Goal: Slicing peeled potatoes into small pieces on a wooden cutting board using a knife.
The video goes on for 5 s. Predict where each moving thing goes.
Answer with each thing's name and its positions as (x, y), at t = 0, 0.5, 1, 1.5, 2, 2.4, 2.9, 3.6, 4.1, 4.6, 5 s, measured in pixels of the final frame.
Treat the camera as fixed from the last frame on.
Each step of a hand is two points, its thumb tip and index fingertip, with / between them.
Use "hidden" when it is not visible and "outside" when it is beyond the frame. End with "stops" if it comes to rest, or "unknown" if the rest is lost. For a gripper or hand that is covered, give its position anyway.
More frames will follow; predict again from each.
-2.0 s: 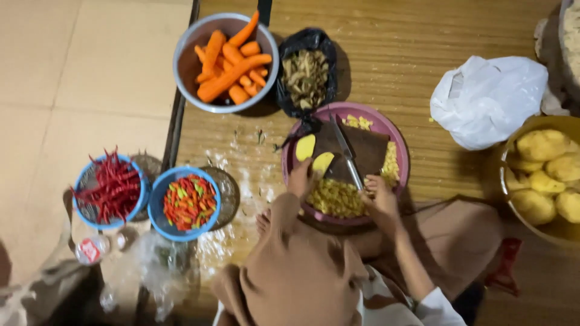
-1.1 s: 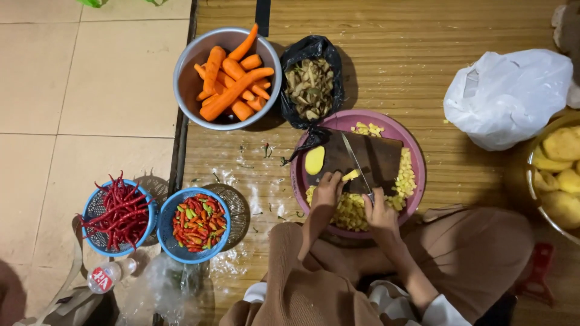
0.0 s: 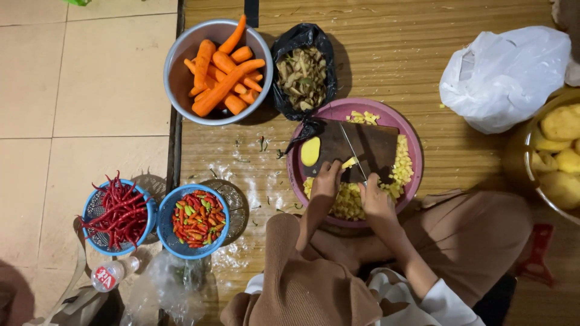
kitchen knife: (357, 159) (359, 163) (357, 166) (350, 160) (352, 157) (349, 159) (349, 167) (347, 160) (347, 163) (349, 176) (354, 164)
right hand: (360, 189)/(374, 177) (361, 186)/(374, 177) (361, 185)/(371, 178) (354, 185)/(366, 177) (353, 185)/(366, 177) (351, 187)/(365, 177) (353, 190)/(366, 179) (347, 184)/(362, 174) (351, 189)/(363, 178) (358, 199)/(365, 189) (355, 190)/(367, 179)

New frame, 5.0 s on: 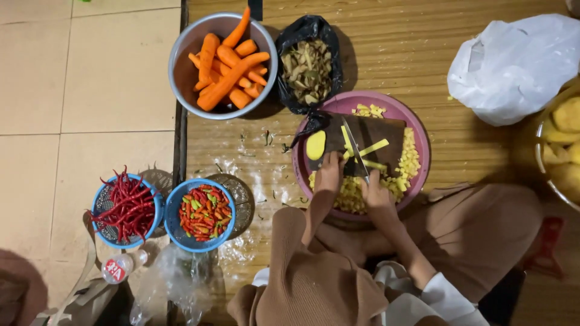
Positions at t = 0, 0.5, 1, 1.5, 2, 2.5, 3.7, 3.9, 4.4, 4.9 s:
kitchen knife: (358, 156) (349, 151) (350, 157) (347, 157) (349, 162) (375, 152) (373, 179) (372, 179) (364, 185) (361, 184)
peeled potato slice: (346, 155) (345, 158) (343, 158) (342, 158) (346, 158) (359, 168) (341, 163) stops
left hand: (345, 161)/(339, 157) (347, 161)/(340, 159) (345, 160)/(338, 156) (335, 162)/(337, 155) (339, 163)/(338, 160) (350, 164)/(345, 157) (334, 169)/(332, 166) (336, 167)/(334, 163) (330, 172)/(330, 163) (329, 172)/(328, 168)
right hand: (360, 182)/(372, 170) (352, 178)/(365, 167) (353, 181)/(367, 167) (352, 183)/(365, 170) (352, 189)/(362, 177) (368, 173)/(382, 169) (373, 200)/(378, 187) (377, 201)/(375, 177) (375, 221)/(372, 196) (370, 219)/(366, 194)

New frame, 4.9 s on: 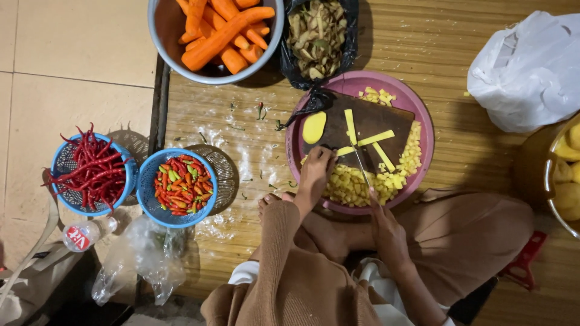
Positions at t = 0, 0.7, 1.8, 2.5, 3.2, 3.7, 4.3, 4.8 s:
kitchen knife: (366, 178) (359, 179) (352, 181) (397, 173) (395, 180) (385, 181) (375, 179) (372, 175)
long potato strip: (351, 126) (351, 126) (351, 126) (351, 126) (352, 128) (348, 156) (349, 149) (347, 150)
left hand: (333, 160)/(332, 155) (335, 159)/(332, 161) (334, 160)/(331, 161) (354, 147)/(346, 130) (362, 141)/(342, 129) (327, 166)/(336, 151) (334, 158)/(335, 149) (330, 156)/(331, 152)
right hand: (370, 216)/(371, 190) (370, 213)/(363, 190) (362, 214)/(356, 188) (396, 215)/(404, 191) (396, 218)/(402, 193) (388, 217)/(392, 193) (380, 213)/(380, 188) (377, 208)/(378, 182)

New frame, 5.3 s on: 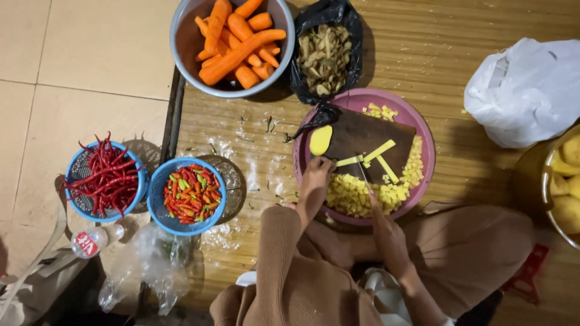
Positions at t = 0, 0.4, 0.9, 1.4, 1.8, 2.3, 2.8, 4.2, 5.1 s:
kitchen knife: (369, 187) (367, 178) (360, 182) (359, 182) (371, 185) (371, 189) (363, 198) (360, 161) (354, 161)
long potato strip: (347, 162) (345, 157) (340, 158) (337, 155) (350, 158) (347, 159) (335, 157) (351, 159) (346, 159)
right hand: (377, 212)/(368, 190) (378, 214)/(364, 192) (374, 216)/(364, 192) (372, 215)/(363, 193) (380, 218)/(374, 198) (377, 226)/(377, 200) (370, 231)/(372, 207) (365, 189)/(360, 166) (358, 191)/(351, 172)

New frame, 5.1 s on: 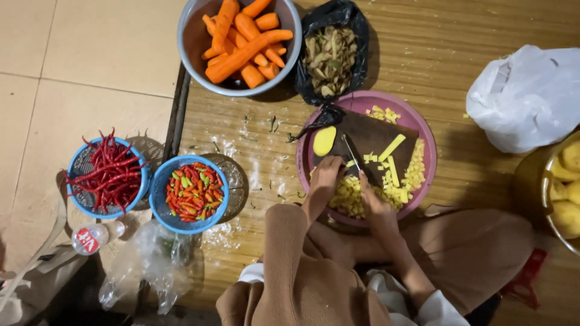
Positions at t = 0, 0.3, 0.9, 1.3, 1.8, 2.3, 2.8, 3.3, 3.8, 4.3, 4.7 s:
kitchen knife: (358, 166) (355, 169) (355, 171) (365, 175) (356, 172) (373, 196) (418, 192) (429, 194) (415, 194) (358, 176) (352, 167)
long potato strip: (391, 148) (391, 148) (391, 148) (391, 148) (391, 148) (391, 148) (391, 148) (395, 153) (363, 156) (347, 164) (347, 160)
left hand: (346, 169)/(341, 166) (346, 170)/(342, 165) (347, 170)/(343, 165) (350, 167)/(346, 162) (351, 173)/(346, 165) (354, 164)/(348, 151) (379, 178)/(378, 161) (385, 170)/(383, 159) (349, 168)/(352, 156) (342, 168)/(336, 158) (346, 162)/(339, 153)
right hand: (361, 196)/(355, 176) (362, 198)/(356, 179) (360, 197)/(355, 175) (370, 206)/(368, 183) (371, 200)/(358, 178) (382, 229)/(381, 209) (416, 229)/(424, 204) (422, 232)/(433, 208) (412, 230)/(422, 207) (364, 209)/(366, 185) (354, 196)/(359, 175)

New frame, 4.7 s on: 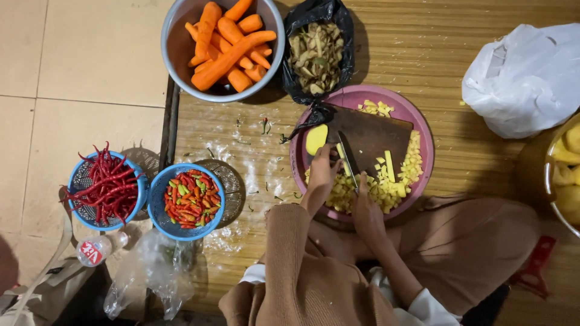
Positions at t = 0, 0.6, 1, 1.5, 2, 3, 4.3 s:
kitchen knife: (350, 166) (352, 164) (353, 162) (365, 162) (379, 179) (378, 184) (393, 179)
long potato strip: (344, 159) (348, 160) (348, 159) (349, 156) (352, 159) (353, 161) (338, 175)
left hand: (343, 161)/(337, 153) (345, 160)/(338, 152) (346, 159)/(340, 150) (352, 163)/(343, 152) (343, 168)/(338, 160) (340, 167)/(336, 163) (330, 180)/(328, 176)
right hand: (353, 194)/(357, 174) (359, 192)/(368, 183) (361, 193)/(367, 179) (359, 192)/(369, 184) (382, 205)/(392, 201) (388, 208)/(391, 200) (389, 203)/(397, 201)

